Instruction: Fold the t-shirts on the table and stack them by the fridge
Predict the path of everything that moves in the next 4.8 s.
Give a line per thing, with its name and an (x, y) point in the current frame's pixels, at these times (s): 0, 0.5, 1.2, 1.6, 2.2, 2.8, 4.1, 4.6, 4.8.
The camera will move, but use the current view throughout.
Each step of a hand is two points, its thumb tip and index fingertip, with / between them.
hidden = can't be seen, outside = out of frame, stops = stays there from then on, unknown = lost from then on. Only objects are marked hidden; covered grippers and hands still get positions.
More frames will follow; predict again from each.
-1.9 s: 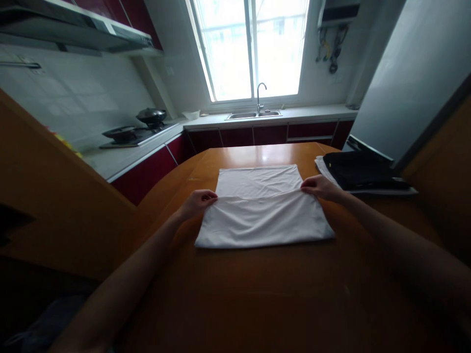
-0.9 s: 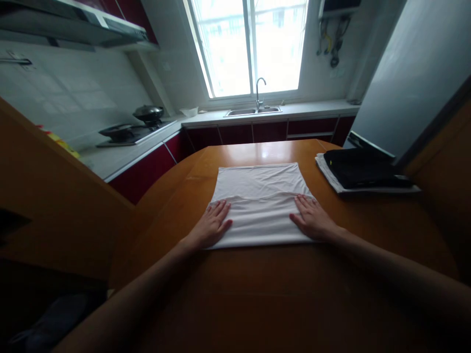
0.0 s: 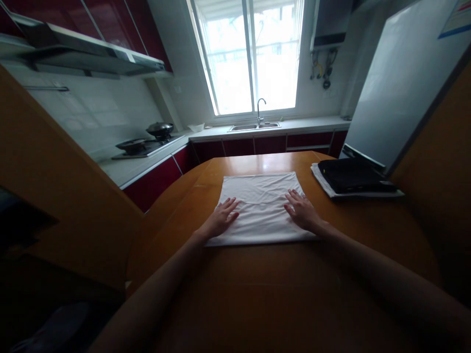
white t-shirt: (261, 208) (263, 209) (264, 213) (269, 230) (267, 217) (267, 214) (264, 178) (265, 192) (268, 208)
left hand: (238, 213)/(239, 202) (221, 238)/(226, 221) (204, 246)/(212, 247) (185, 253)/(191, 256) (223, 199)/(223, 201) (227, 198)/(225, 200) (208, 173)/(204, 172) (185, 185)/(180, 181) (176, 202)/(170, 200)
right hand: (286, 205)/(285, 195) (305, 227)/(297, 215) (330, 237)/(324, 240) (362, 242)/(357, 243) (306, 191)/(305, 193) (302, 189)/(302, 192) (317, 159)/(320, 159) (347, 161)/(350, 160) (357, 174)/(359, 171)

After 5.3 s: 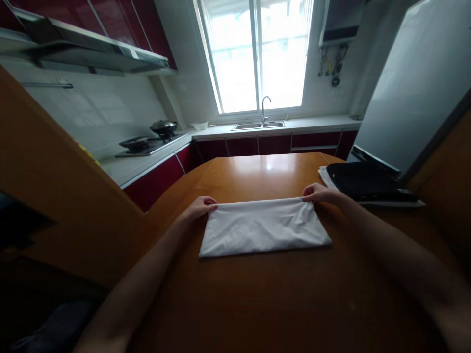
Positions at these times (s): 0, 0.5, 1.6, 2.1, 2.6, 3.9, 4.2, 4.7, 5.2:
white t-shirt: (263, 227) (262, 223) (263, 224) (262, 221) (256, 222) (253, 225) (247, 224) (248, 221) (232, 223)
left hand: (221, 206)/(218, 205) (246, 221)/(244, 208) (267, 208)/(266, 197) (238, 206)/(234, 199) (275, 219)/(271, 207) (280, 205)/(271, 189) (273, 212)/(271, 199) (257, 201)/(253, 181) (226, 213)/(222, 190)
right hand: (298, 200)/(304, 199) (275, 221)/(278, 205) (291, 200)/(294, 188) (284, 208)/(287, 197) (288, 202)/(289, 192) (281, 197)/(281, 201) (287, 196)/(282, 199) (271, 210)/(270, 196) (260, 243)/(247, 222)

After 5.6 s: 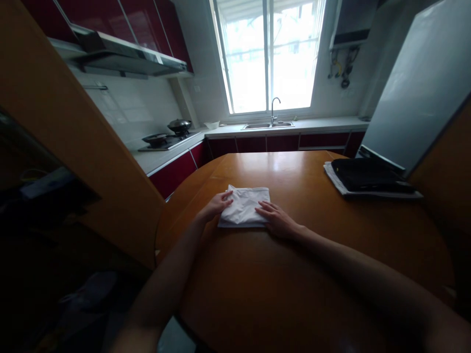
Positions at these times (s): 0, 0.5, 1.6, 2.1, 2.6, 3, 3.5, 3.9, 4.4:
white t-shirt: (245, 207) (246, 208) (244, 208) (244, 210) (243, 209) (248, 206) (311, 179) (396, 154) (382, 156)
left hand: (235, 202)/(233, 192) (231, 206)/(231, 192) (241, 202)/(238, 193) (232, 194)/(229, 189) (233, 206)/(229, 205) (236, 192)/(227, 185) (282, 173)/(282, 164) (362, 153)/(360, 136) (356, 152)/(351, 140)
right hand: (268, 223)/(255, 210) (267, 224)/(254, 213) (250, 200)/(256, 190) (258, 197)/(261, 191) (255, 198)/(261, 196) (263, 188)/(267, 188) (335, 168)/(330, 163) (436, 135)/(435, 129) (399, 142)/(395, 139)

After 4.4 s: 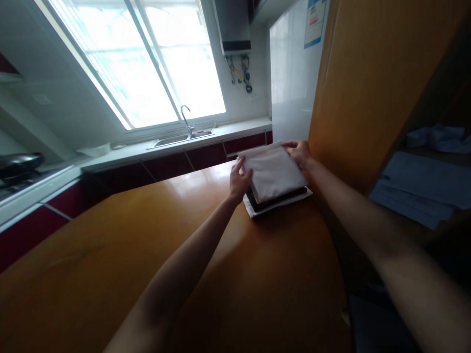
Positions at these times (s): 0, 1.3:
white t-shirt: (274, 171) (264, 188)
left hand: (253, 170)/(245, 157) (177, 245)/(176, 228)
right hand: (286, 150)/(282, 147) (186, 238)/(184, 221)

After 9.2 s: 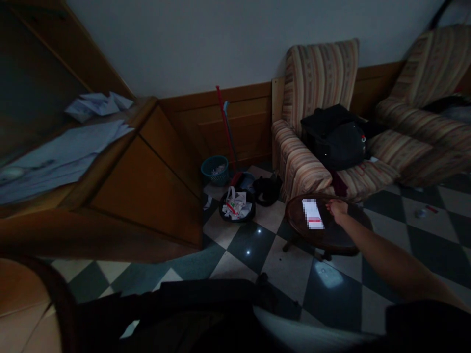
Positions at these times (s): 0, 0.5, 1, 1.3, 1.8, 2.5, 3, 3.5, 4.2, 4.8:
right hand: (332, 203)/(330, 201) (330, 196)/(330, 194) (213, 203)/(206, 210) outside outside unknown

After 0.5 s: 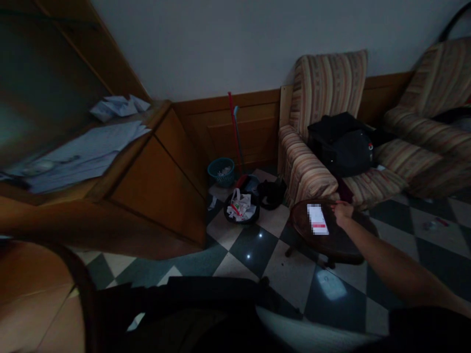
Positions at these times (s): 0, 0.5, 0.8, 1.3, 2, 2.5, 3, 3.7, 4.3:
right hand: (336, 202)/(336, 200) (225, 201)/(218, 207) outside outside unknown

